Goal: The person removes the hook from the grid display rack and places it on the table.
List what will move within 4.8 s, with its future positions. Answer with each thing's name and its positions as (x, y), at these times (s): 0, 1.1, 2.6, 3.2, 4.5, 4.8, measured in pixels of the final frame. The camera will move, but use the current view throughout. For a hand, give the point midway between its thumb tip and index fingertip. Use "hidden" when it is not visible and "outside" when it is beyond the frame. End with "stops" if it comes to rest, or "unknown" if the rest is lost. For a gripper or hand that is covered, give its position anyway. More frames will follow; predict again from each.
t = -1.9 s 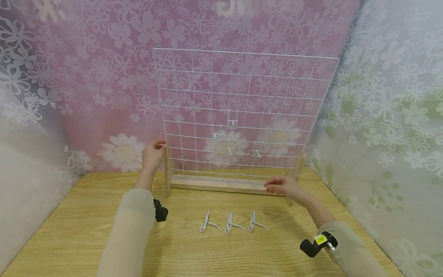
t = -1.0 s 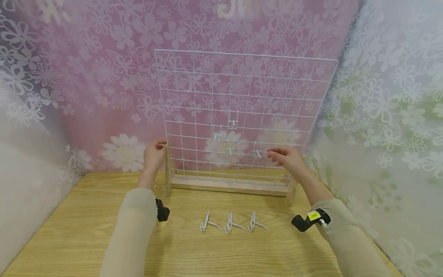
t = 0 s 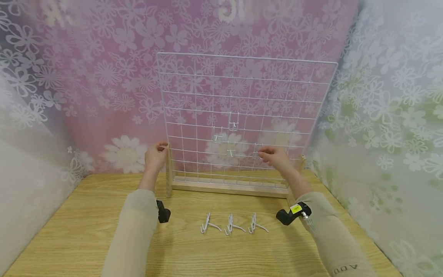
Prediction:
white metal hook: (260, 153) (261, 153) (274, 163) (277, 179) (279, 213) (278, 218)
right hand: (263, 152) (264, 149) (282, 169) (287, 182) (289, 213) (288, 218)

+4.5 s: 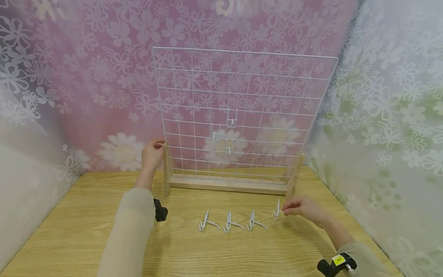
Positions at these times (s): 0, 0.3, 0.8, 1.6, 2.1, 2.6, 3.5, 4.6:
white metal hook: (278, 210) (276, 215) (276, 220) stops
right hand: (287, 210) (286, 215) (285, 220) (283, 221) (283, 222) (283, 219) (281, 193) (259, 156)

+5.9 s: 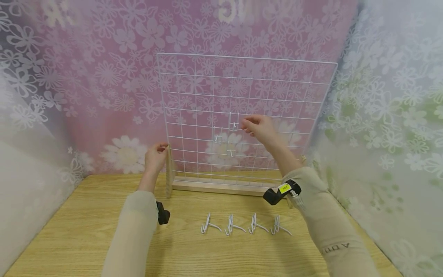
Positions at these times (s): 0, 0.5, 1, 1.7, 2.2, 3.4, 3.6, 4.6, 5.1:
white metal hook: (234, 122) (234, 122) (234, 123) (237, 120) (239, 122) (227, 160) (226, 167) (215, 219) (212, 231)
right hand: (247, 121) (239, 122) (238, 122) (241, 120) (245, 126) (237, 165) (236, 172) (225, 220) (221, 232)

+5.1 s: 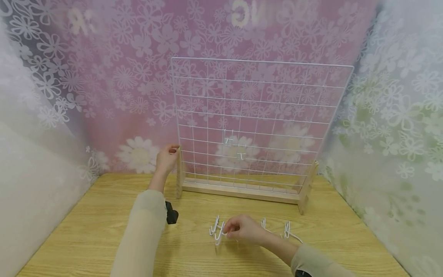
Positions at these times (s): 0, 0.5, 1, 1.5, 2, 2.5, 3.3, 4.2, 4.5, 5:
white metal hook: (221, 234) (220, 239) (220, 245) (219, 248) stops
right hand: (230, 235) (229, 239) (228, 246) (227, 251) (227, 252) (231, 234) (244, 205) (246, 166) (246, 159) (245, 153)

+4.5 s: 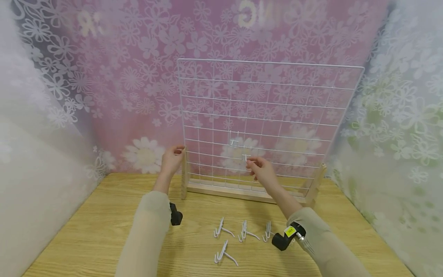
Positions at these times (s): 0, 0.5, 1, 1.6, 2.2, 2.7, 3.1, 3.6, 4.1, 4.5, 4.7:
white metal hook: (246, 157) (246, 157) (246, 157) (245, 156) (248, 156) (247, 157) (248, 163) (246, 174) (246, 187) (251, 196) (251, 203)
right hand: (252, 160) (251, 155) (250, 156) (250, 156) (253, 155) (252, 162) (254, 167) (255, 180) (256, 193) (260, 201) (261, 206)

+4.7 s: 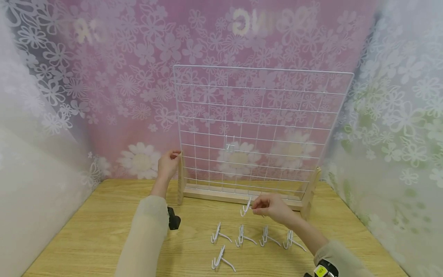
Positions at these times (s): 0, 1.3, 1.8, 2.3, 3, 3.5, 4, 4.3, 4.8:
white metal hook: (247, 206) (248, 249) (246, 256) stops
right hand: (257, 210) (259, 249) (256, 255) (255, 259) (254, 259) (254, 259) (255, 250) (257, 236) (256, 212)

